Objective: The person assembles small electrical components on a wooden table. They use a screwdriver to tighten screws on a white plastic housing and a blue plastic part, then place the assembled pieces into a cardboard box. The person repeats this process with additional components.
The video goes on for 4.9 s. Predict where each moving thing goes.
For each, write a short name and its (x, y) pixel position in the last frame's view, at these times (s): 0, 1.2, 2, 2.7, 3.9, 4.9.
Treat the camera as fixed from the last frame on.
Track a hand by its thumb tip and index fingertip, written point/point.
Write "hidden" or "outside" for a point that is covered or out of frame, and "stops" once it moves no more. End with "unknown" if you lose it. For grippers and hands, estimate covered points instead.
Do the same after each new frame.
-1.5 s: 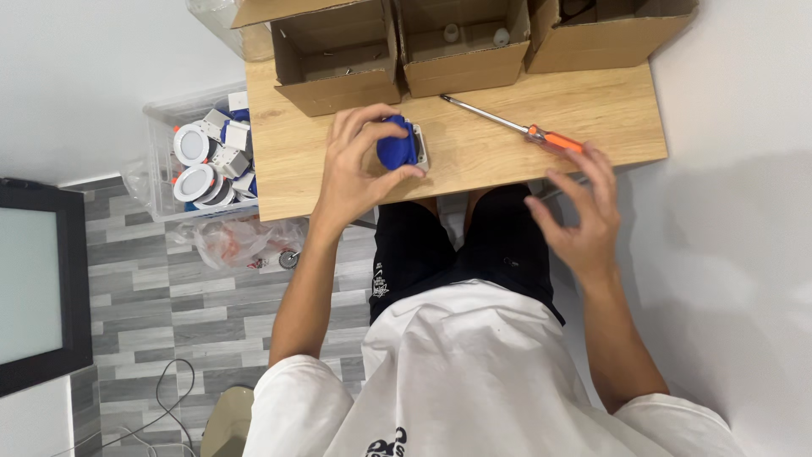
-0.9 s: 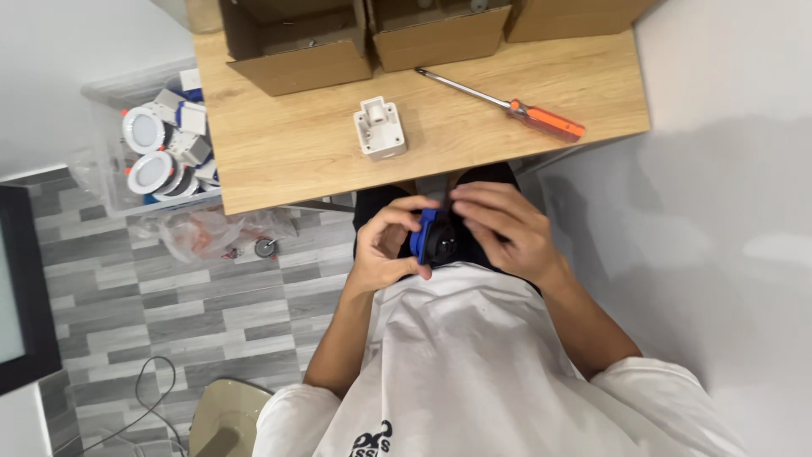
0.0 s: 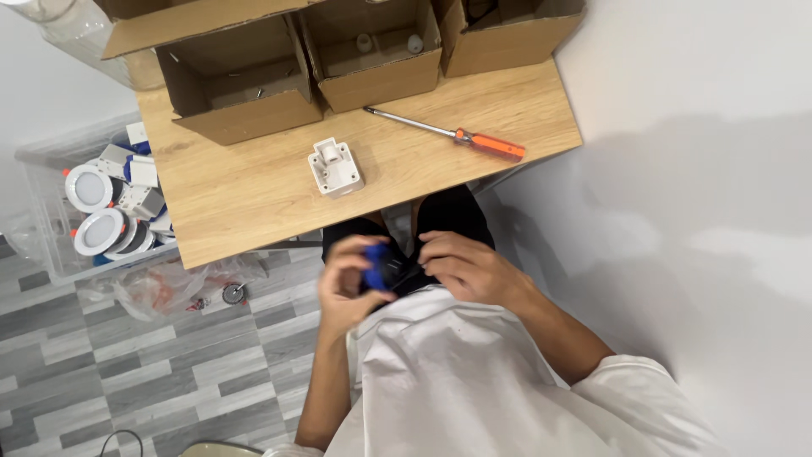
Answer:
blue round socket with flip lid and black back: (379, 268) (374, 270) (370, 246) (373, 248) (366, 252) (384, 257)
orange-handled screwdriver: (453, 135) (436, 136) (450, 262) (437, 278) (424, 293) (444, 313)
left hand: (396, 297)/(372, 267) (345, 249)/(373, 253) (338, 227)/(366, 221) (341, 231)/(371, 224) (333, 231)/(366, 226) (354, 237)/(387, 233)
right hand: (424, 265)/(424, 273) (433, 121)/(437, 101) (447, 264)/(432, 245) (440, 280)/(418, 266) (421, 293)/(402, 276) (441, 304)/(419, 289)

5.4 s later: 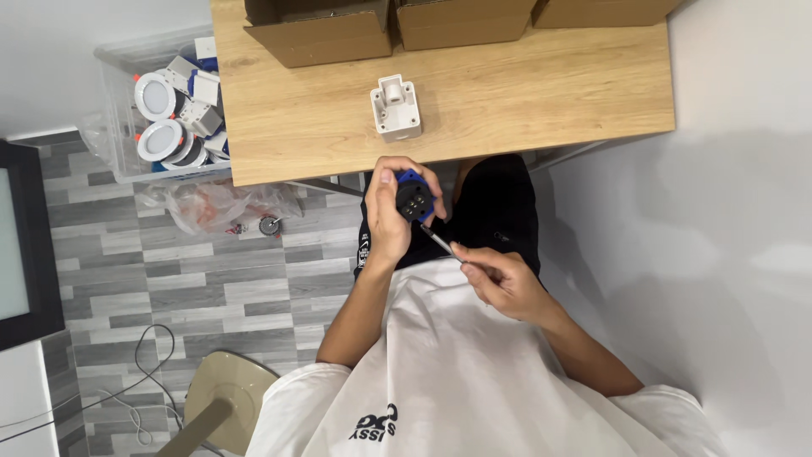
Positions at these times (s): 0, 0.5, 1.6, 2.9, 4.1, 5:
blue round socket with flip lid and black back: (414, 198) (416, 197) (431, 205) hidden outside outside
orange-handled screwdriver: (471, 264) (473, 258) (467, 286) (524, 97) (499, 66) (509, 55)
left hand: (383, 171)/(418, 171) (383, 171)/(417, 171) (403, 176)/(440, 180) unknown
right hand: (467, 269)/(450, 250) (462, 252)/(445, 232) (470, 274)/(450, 254) (509, 97)/(505, 82) (488, 67)/(499, 60) outside

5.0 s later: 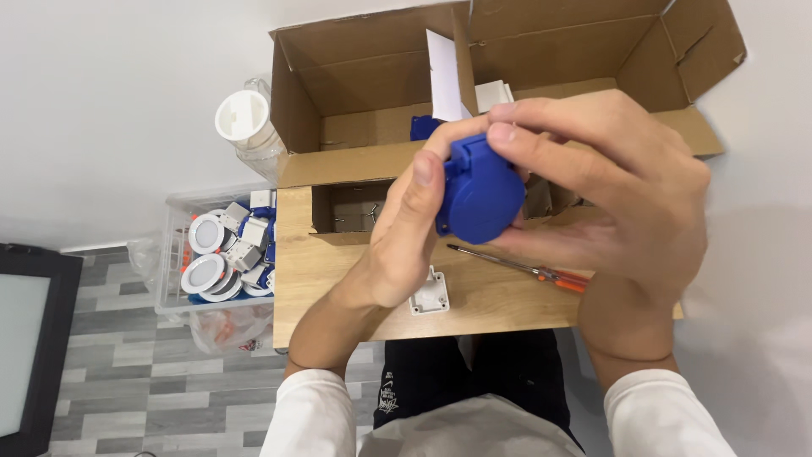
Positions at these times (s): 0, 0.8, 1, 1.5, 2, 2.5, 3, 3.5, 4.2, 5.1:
blue round socket with flip lid and black back: (480, 190) (446, 155) (451, 159) (456, 164) (430, 144) (432, 132) (455, 128) (462, 133) (456, 136) (440, 133)
left hand: (425, 161)/(507, 122) (375, 103)/(474, 153) (376, 102)/(507, 138) (378, 116)/(513, 142) (352, 92)/(456, 114) (403, 120)/(460, 76) (494, 157)/(480, 79) (501, 155)/(479, 81) (465, 167)/(443, 89) (452, 166)/(444, 81)
right hand: (461, 202)/(498, 144) (517, 169)/(471, 118) (539, 123)/(470, 112) (560, 89)/(485, 114) (427, 197)/(453, 121) (431, 155)/(459, 116) (501, 111)/(492, 76) (497, 125)/(505, 89) (503, 118)/(502, 134) (462, 147)/(473, 123)

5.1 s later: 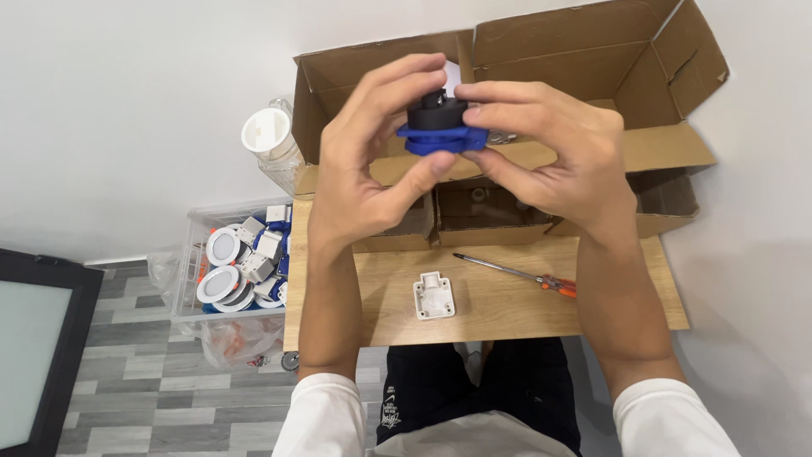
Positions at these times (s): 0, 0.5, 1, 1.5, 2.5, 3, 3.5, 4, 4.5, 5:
blue round socket with flip lid and black back: (440, 126) (406, 116) hidden hidden hidden hidden hidden hidden hidden hidden
white plastic socket housing: (434, 296) (434, 296) (427, 306) (425, 250) (491, 141) (489, 132) (473, 138) (482, 141) (478, 137) (467, 136)
left hand: (449, 152)/(442, 80) (410, 142)/(413, 99) (421, 139)/(406, 114) (426, 108)/(423, 91) (497, 197)/(461, 110) (495, 211)/(463, 100) (467, 176)/(460, 79) (455, 172)/(466, 124) (491, 242)/(441, 88) (466, 188)/(437, 97)
right hand: (461, 141)/(469, 119) (428, 229)/(410, 181) (445, 337)/(407, 282) (435, 281)/(402, 233) (544, 225)/(538, 44) (476, 176)/(515, 86) (470, 169)/(488, 147) (534, 188)/(512, 48) (469, 191)/(525, 79) (452, 207)/(501, 107)

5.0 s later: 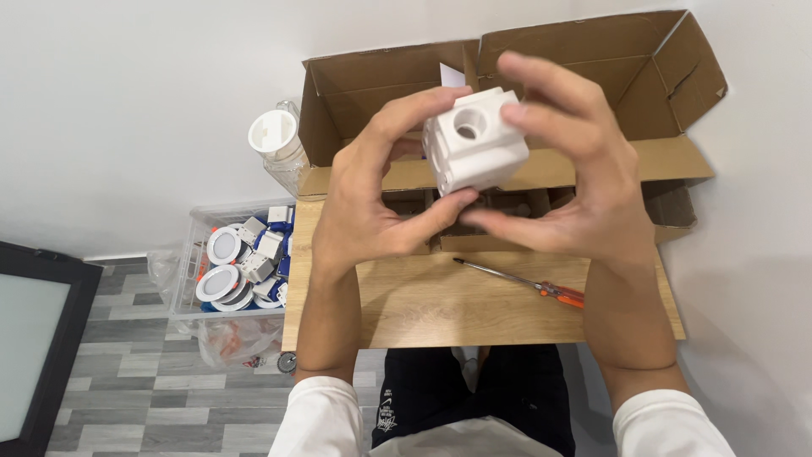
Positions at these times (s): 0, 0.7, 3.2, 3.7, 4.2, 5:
white plastic socket housing: (475, 140) (481, 156) (495, 159) (495, 159) hidden hidden
left hand: (471, 191)/(446, 102) (487, 226)/(467, 139) unknown
right hand: (457, 209)/(508, 113) (466, 208)/(521, 87) (508, 146)/(522, 121) (480, 272)/(477, 225) (496, 318)/(497, 311) (516, 313)/(516, 306)

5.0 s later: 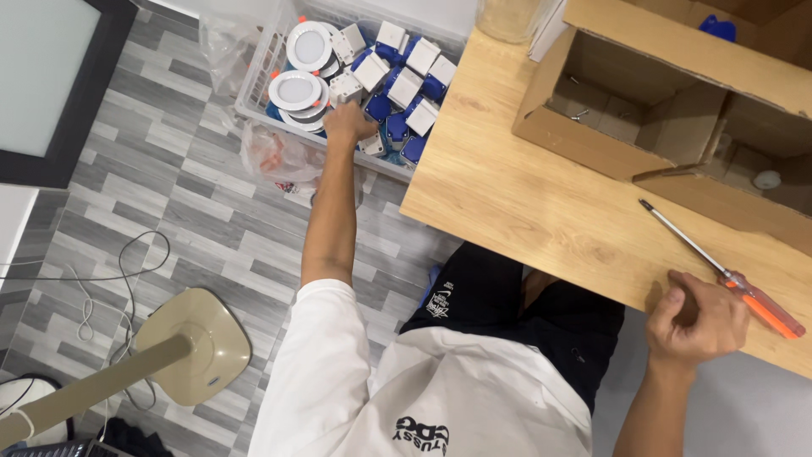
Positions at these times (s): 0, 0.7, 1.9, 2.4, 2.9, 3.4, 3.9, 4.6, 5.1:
assembled white housing with blue socket: hidden (370, 112) (648, 266) (648, 264) (645, 263) (645, 261) (663, 264) (662, 258) (672, 257)
left hand: (374, 123)/(356, 113) (381, 123)/(363, 103) (623, 285)/(658, 245) (647, 255)/(664, 239) (659, 256)/(664, 235) (664, 259)/(660, 236) (649, 271)/(682, 244) (653, 269)/(677, 238) (660, 271)/(662, 256)
right hand: (685, 287)/(674, 276) (685, 290)/(674, 282) (628, 291)/(679, 244) (633, 284)/(680, 248) (633, 281)/(679, 246) (631, 281)/(676, 243) (644, 282)/(686, 244) (641, 279)/(681, 240) (653, 278)/(695, 241)

